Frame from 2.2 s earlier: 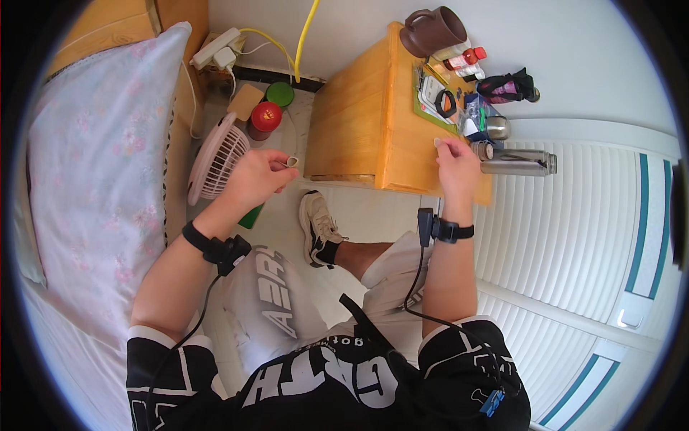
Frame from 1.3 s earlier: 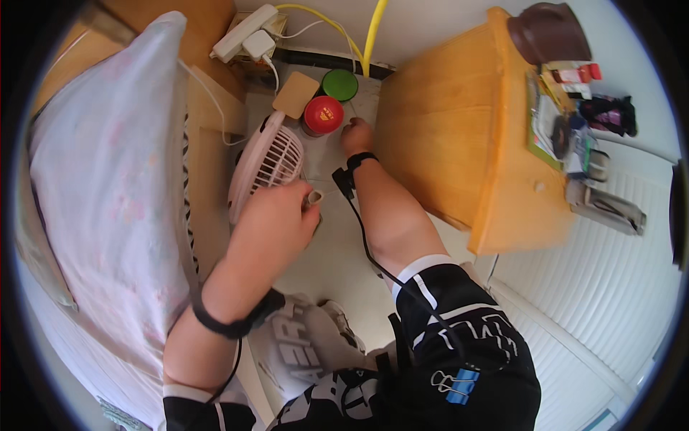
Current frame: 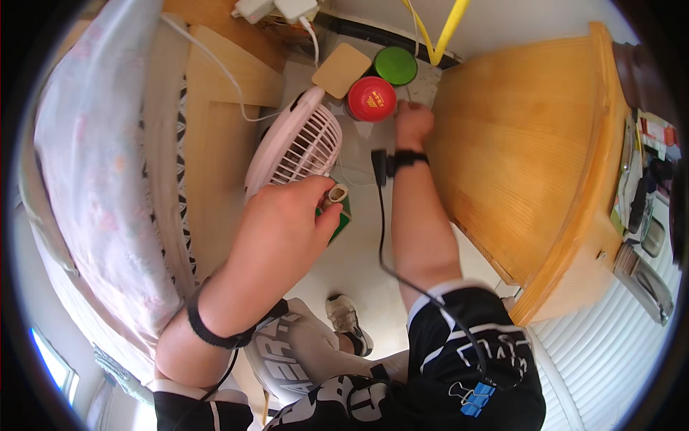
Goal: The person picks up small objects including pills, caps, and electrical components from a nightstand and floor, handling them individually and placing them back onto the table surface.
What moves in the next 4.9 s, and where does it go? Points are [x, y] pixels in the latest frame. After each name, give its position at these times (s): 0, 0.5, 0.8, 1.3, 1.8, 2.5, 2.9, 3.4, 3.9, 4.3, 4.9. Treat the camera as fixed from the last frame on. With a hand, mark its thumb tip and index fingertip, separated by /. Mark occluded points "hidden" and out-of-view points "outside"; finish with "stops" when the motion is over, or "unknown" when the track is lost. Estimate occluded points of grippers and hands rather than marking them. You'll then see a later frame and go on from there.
small open pill vial: [337, 194] [347, 202] [350, 206] [347, 199] [340, 192] [353, 208] [358, 209] [360, 206] [350, 196] [353, 195] [349, 205]
left hand: [332, 208]/[326, 187] [340, 215]/[339, 190] [343, 221]/[344, 199] [345, 216]/[343, 195] [337, 210]/[330, 187] [346, 226]/[344, 200] [349, 229]/[344, 210] [353, 226]/[350, 205] [342, 210]/[339, 191] [346, 209]/[347, 184] [345, 219]/[341, 196]
right hand: [399, 102]/[402, 105] [354, 207]/[360, 198] [361, 214]/[364, 206] [363, 209]/[358, 199] [358, 192]/[363, 184] [415, 123]/[415, 124] [415, 123]/[413, 126] [415, 118]/[417, 122] [360, 202]/[364, 192] [363, 203]/[362, 188] [407, 132]/[408, 132]

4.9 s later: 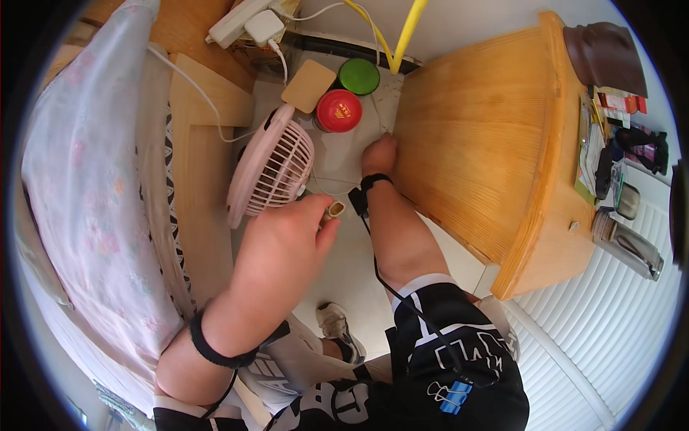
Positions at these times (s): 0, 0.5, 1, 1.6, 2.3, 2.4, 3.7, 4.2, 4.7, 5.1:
small open pill vial: [335, 210] [345, 211] [347, 213] [347, 217] [347, 216] [346, 217] [341, 220] [347, 221] [338, 213] [341, 205]
left hand: [332, 223]/[326, 202] [339, 229]/[334, 211] [343, 233]/[337, 214] [342, 233]/[337, 214] [344, 235]/[340, 214] [344, 235]/[339, 214] [335, 235]/[333, 213] [343, 239]/[340, 219] [337, 229]/[331, 211] [331, 220]/[333, 195]
right hand: [381, 138]/[382, 138] [389, 131]/[387, 134] [381, 142]/[381, 145] [384, 137]/[385, 139] [385, 140]/[384, 141] [384, 141]/[383, 142] [375, 159]/[380, 158] [380, 151]/[382, 152] [369, 149]/[375, 147] [344, 215]/[355, 212]

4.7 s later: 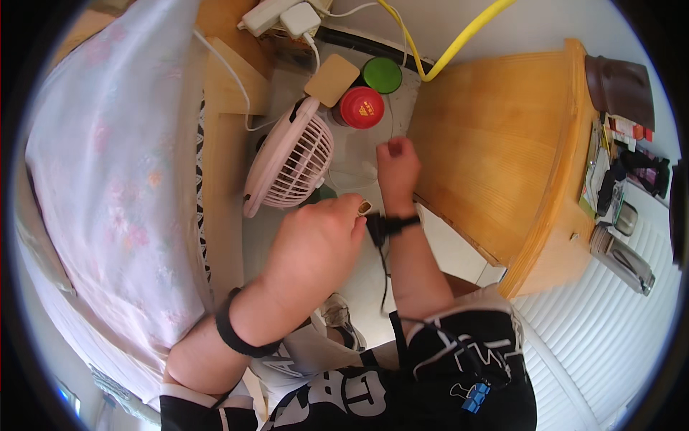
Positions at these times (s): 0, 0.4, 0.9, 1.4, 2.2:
small open pill vial: [363, 208] [366, 200] [356, 193] [350, 197] [367, 206]
left hand: [361, 223]/[356, 206] [356, 214]/[360, 191] [350, 209]/[348, 186] [348, 219]/[342, 193] [363, 231]/[360, 206]
right hand: [388, 145]/[394, 143] [369, 210]/[382, 209] [385, 170]/[390, 171] [407, 83]/[406, 82] [405, 89]/[407, 87]

